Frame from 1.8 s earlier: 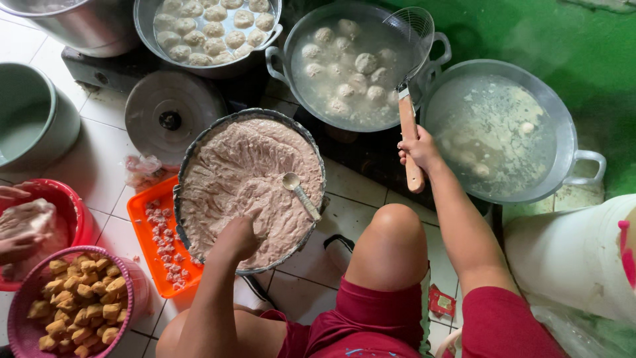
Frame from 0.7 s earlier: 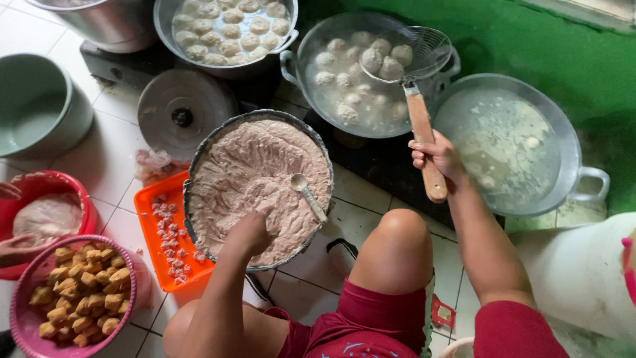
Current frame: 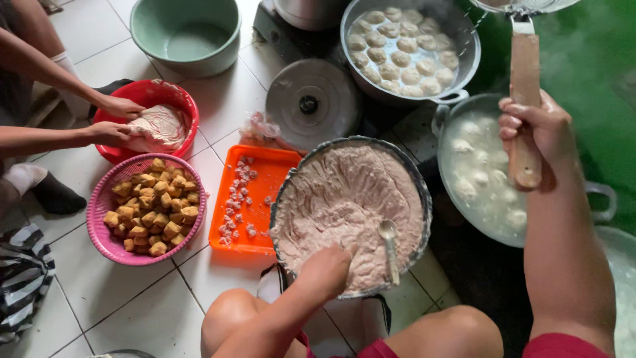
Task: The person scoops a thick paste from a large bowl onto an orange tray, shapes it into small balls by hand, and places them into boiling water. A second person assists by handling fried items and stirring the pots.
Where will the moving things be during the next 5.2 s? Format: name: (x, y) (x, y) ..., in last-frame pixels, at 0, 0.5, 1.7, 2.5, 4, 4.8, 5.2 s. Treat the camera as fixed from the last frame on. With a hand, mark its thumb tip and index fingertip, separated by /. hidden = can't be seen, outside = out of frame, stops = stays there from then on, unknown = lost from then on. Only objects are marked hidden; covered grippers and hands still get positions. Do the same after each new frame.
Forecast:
wire skimmer with wooden handle: (523, 40) outside (575, 231) outside outside outside outside
scoop of boiled meatballs: hidden hidden (564, 185) (577, 325) outside outside (596, 311)
left hand: (347, 272)/(353, 247) (322, 258)/(327, 229) (343, 265)/(346, 234) (332, 262)/(342, 232) (327, 260)/(335, 232) (333, 263)/(339, 234) (333, 263)/(339, 234)
right hand: (514, 106)/(511, 89) (382, 26)/(377, 9) (529, 285)/(548, 267) outside outside outside outside

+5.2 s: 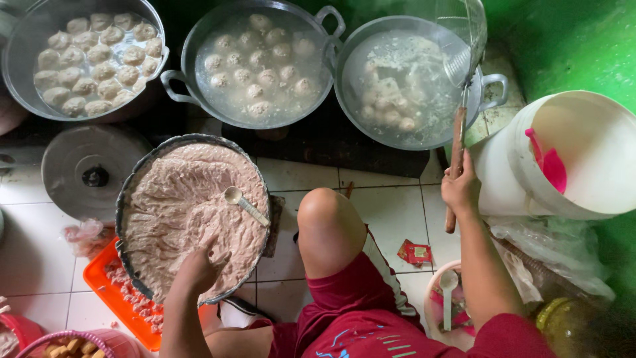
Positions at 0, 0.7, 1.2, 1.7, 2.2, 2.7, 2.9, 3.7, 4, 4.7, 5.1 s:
wire skimmer with wooden handle: (463, 101) (437, 74) (426, 75) (419, 80) stops
left hand: (228, 257)/(214, 234) (228, 265)/(216, 237) (228, 260)/(213, 235) (232, 255)/(217, 234) (230, 267)/(225, 254) (238, 258)/(240, 254) (249, 250)/(249, 245) (248, 254)/(245, 248) (251, 253)/(246, 247) stops
right hand: (448, 174)/(464, 146) (430, 144)/(444, 114) (416, 137)/(435, 113) (318, 118)/(318, 82) (241, 187)/(223, 162) (240, 176)/(225, 137) (247, 173)/(232, 133) (252, 175)/(236, 142) stops

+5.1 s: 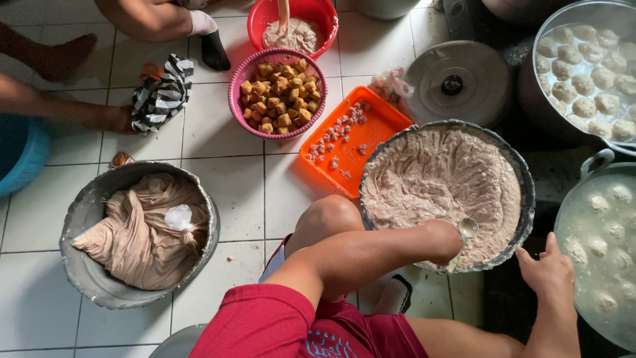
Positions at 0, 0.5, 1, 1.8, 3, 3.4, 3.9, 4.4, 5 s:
left hand: (441, 262)/(442, 253) (441, 257)/(443, 253) (449, 252)/(463, 242) (453, 255)/(471, 238) (454, 257)/(477, 240) (453, 257)/(476, 239) (460, 258)/(478, 241) (444, 257)/(454, 248) (446, 255)/(448, 254)
right hand: (518, 251)/(556, 234) (519, 251)/(556, 235) (534, 252)/(570, 236) (537, 252)/(572, 235) (534, 254)/(567, 237) (534, 253)/(566, 237) (536, 254)/(569, 236) (522, 253)/(557, 236) (515, 254)/(545, 236)

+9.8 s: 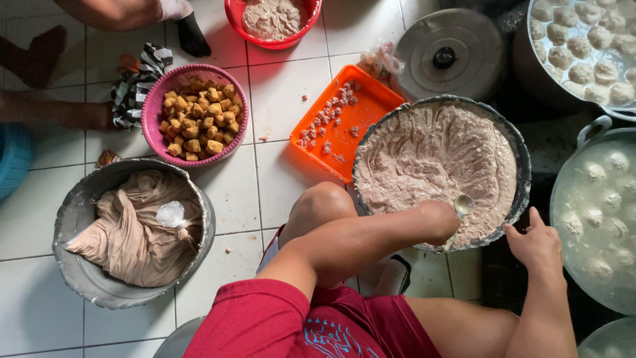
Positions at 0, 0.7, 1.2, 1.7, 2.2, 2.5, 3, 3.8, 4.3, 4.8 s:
left hand: (437, 234)/(439, 231) (437, 233)/(442, 227) (445, 231)/(465, 219) (444, 231)/(464, 217) (443, 230)/(466, 218) (451, 237)/(464, 218) (451, 236)/(466, 218) (447, 234)/(465, 216) (484, 218)/(505, 203) (499, 232)/(487, 234)
right hand: (506, 227)/(537, 208) (514, 225)/(547, 205) (522, 227)/(555, 207) stops

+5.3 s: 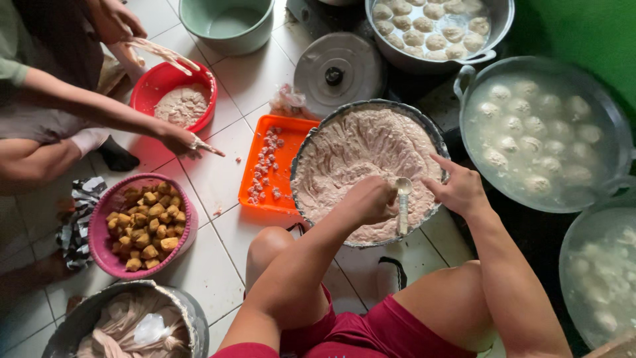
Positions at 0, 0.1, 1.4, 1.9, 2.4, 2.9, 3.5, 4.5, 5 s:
orange plastic tray: (274, 164) (274, 164) (274, 164) (274, 164) (274, 164) (261, 159) (258, 175) (247, 184) (247, 184)
left hand: (395, 209)/(387, 204) (392, 211)/(389, 198) (375, 210)/(375, 205) (374, 209)/(375, 204) (355, 182)/(350, 175) (249, 196)/(241, 197) (229, 210)/(219, 211) (260, 208)/(260, 203) (233, 210)/(225, 212)
right hand: (425, 182)/(433, 154) (418, 186)/(422, 159) (421, 192)/(431, 167) (419, 193)/(430, 169) (419, 193)/(429, 172) (422, 188)/(432, 168) (434, 178)/(447, 166) (441, 175)/(455, 164) (444, 175)/(457, 162)

